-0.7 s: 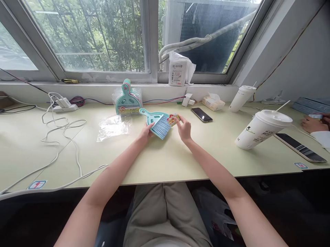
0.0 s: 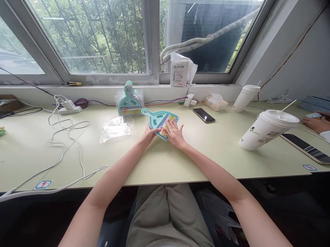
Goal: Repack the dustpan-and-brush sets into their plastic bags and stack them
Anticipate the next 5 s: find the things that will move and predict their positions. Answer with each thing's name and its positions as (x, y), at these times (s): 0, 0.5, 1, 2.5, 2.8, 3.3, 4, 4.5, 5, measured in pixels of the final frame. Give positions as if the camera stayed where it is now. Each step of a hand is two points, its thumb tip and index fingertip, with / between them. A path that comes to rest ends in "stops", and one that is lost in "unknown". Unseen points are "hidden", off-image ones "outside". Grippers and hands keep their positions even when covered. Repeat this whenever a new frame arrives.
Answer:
teal dustpan: (162, 123) (163, 123) (162, 121) (160, 126) (161, 128) (162, 121) (168, 114) stops
small teal hand brush: (160, 122) (161, 122) (161, 121) (158, 125) (159, 127) (161, 119) (167, 113) stops
clear plastic bag: (117, 128) (117, 128) (117, 128) (128, 123) (134, 121) (146, 106) (164, 107) (164, 108) (167, 108)
left hand: (162, 129)/(158, 121) (162, 128)/(159, 121) (160, 129)/(158, 120) (137, 123)/(139, 117) (145, 124)/(146, 115) (140, 113)/(130, 108) (162, 124)/(166, 122) (161, 123)/(162, 118) (161, 122)/(161, 119)
right hand: (164, 128)/(166, 119) (163, 129)/(168, 119) (174, 121)/(178, 118) (167, 129)/(166, 128) (166, 131)/(166, 129) (167, 126)/(167, 124) (172, 123)/(172, 121) stops

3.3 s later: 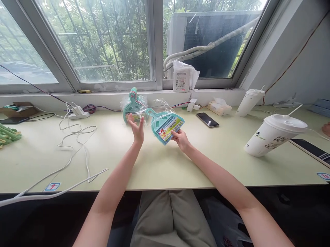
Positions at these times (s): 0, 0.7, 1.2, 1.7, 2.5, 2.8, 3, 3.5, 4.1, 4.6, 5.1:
teal dustpan: (165, 126) (171, 119) (171, 120) (173, 119) (171, 120) (174, 121) (175, 121) (175, 121) (171, 121) (174, 118) (170, 121)
small teal hand brush: (164, 124) (170, 118) (170, 119) (172, 118) (171, 119) (173, 119) (174, 120) (174, 120) (170, 119) (174, 116) (170, 119)
colorful paper label: (171, 129) (174, 125) (174, 126) (175, 126) (175, 128) (176, 129) (177, 129) (177, 129) (174, 127) (177, 124) (173, 127)
clear plastic bag: (151, 112) (167, 112) (167, 113) (170, 113) (169, 115) (172, 116) (174, 118) (175, 118) (169, 118) (174, 117) (170, 122)
left hand: (144, 118)/(135, 114) (165, 129)/(169, 127) (164, 127)/(165, 123) (165, 127)/(165, 124) (168, 130)/(169, 128) (170, 132)/(171, 128) (171, 132)/(172, 128) (171, 133)/(173, 128) (166, 131)/(168, 128) (168, 131)/(173, 130) (166, 131)/(166, 125)
right hand: (170, 130)/(170, 129) (175, 127)/(175, 126) (175, 128)/(175, 127) (176, 127)/(177, 126) (181, 125)/(180, 125) (186, 123)/(186, 124) (186, 123)/(186, 124) (188, 122)/(187, 125) (177, 128)/(179, 124) (180, 126)/(183, 122) (177, 128)/(179, 124)

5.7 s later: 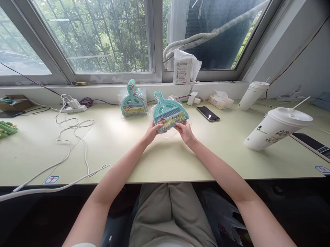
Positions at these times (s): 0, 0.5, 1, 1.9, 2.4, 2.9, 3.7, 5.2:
teal dustpan: (169, 114) (163, 113) (160, 116) (169, 122) (158, 117) (137, 107) (133, 105) (133, 105)
small teal hand brush: (168, 113) (162, 112) (159, 114) (168, 120) (158, 115) (137, 107) (133, 103) (133, 103)
colorful paper label: (171, 121) (165, 119) (162, 121) (169, 128) (158, 126) (138, 116) (134, 112) (134, 112)
clear plastic bag: (168, 116) (163, 115) (159, 117) (168, 123) (158, 118) (137, 109) (133, 105) (133, 105)
left hand: (163, 125)/(162, 117) (158, 123)/(157, 117) (154, 124)/(155, 121) (161, 126)/(164, 123) (150, 125)/(149, 120) (130, 120)/(129, 120) (124, 116)/(114, 111) (162, 129)/(167, 129)
right hand: (176, 123)/(178, 118) (176, 119)/(174, 121) (178, 123)/(173, 117) (179, 124)/(181, 119) (168, 126)/(170, 120) (151, 118)/(148, 112) (148, 119)/(148, 116) (164, 128)/(165, 128)

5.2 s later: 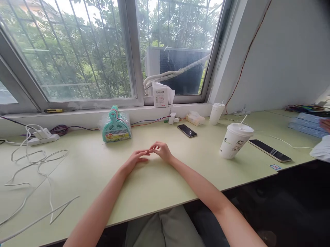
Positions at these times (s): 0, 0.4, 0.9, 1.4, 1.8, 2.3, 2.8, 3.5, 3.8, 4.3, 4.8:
left hand: (148, 152)/(153, 151) (148, 151)/(152, 150) (148, 151)/(151, 152) (148, 151)/(151, 152) (147, 151)/(151, 152) (147, 151)/(150, 152) (147, 151)/(151, 153) (147, 152)/(150, 154) (133, 143)/(134, 146) (117, 146)/(117, 146) (127, 144)/(128, 146)
right hand: (150, 150)/(151, 150) (151, 149)/(151, 150) (149, 150)/(150, 151) (150, 149)/(151, 151) (149, 150)/(150, 150) (149, 150)/(150, 152) (149, 151)/(148, 152) (149, 151)/(149, 153) (150, 151)/(150, 152) (143, 151)/(141, 149) (130, 138)/(132, 132)

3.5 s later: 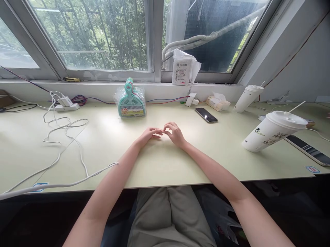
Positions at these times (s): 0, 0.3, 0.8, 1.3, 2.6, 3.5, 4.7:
teal dustpan: (131, 104) (131, 104) (131, 104) (131, 104) (166, 119) (161, 122) (176, 123)
small teal hand brush: (131, 103) (131, 103) (131, 103) (131, 103) (165, 117) (160, 120) (174, 122)
colorful paper label: (133, 112) (133, 112) (133, 112) (133, 112) (167, 127) (165, 128) (184, 128)
clear plastic bag: (131, 105) (131, 105) (131, 105) (131, 105) (166, 119) (164, 124) (121, 116)
left hand: (162, 130)/(164, 133) (148, 119)/(147, 123) (131, 120)/(130, 121) (142, 119)/(142, 122) (158, 135)/(157, 139) (154, 122)/(154, 123) (113, 123)/(100, 119)
right hand: (163, 130)/(163, 132) (164, 130)/(164, 131) (156, 129)/(154, 127) (143, 115)/(146, 108) (177, 126)/(179, 125) (171, 137)/(167, 138) (184, 125)/(188, 123)

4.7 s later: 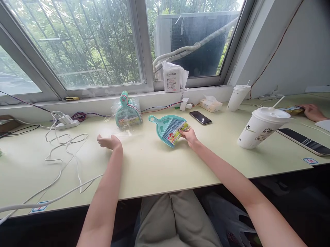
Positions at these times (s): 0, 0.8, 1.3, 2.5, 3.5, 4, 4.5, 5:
teal dustpan: (170, 130) (163, 139) (165, 142) (161, 138) (164, 137) (169, 140) (176, 139) (176, 139)
small teal hand brush: (168, 128) (162, 137) (163, 140) (187, 137) (192, 140) (182, 137) (175, 138) (175, 138)
colorful paper label: (178, 133) (207, 123) (233, 136) stops
clear plastic bag: (117, 129) (122, 141) stops
left hand: (111, 136)/(98, 133) (156, 134)/(156, 135) (158, 135)/(160, 137) (148, 131)/(150, 133) (151, 134)/(149, 141) (159, 137)/(157, 144) (160, 140)/(163, 136) (158, 140)/(163, 139)
right hand: (178, 130)/(182, 128) (211, 120)/(201, 120) (171, 131)/(170, 132) (188, 127)/(187, 129) (185, 134)/(187, 133) (177, 132)/(178, 132) (169, 137)/(169, 136) (170, 137)/(169, 136)

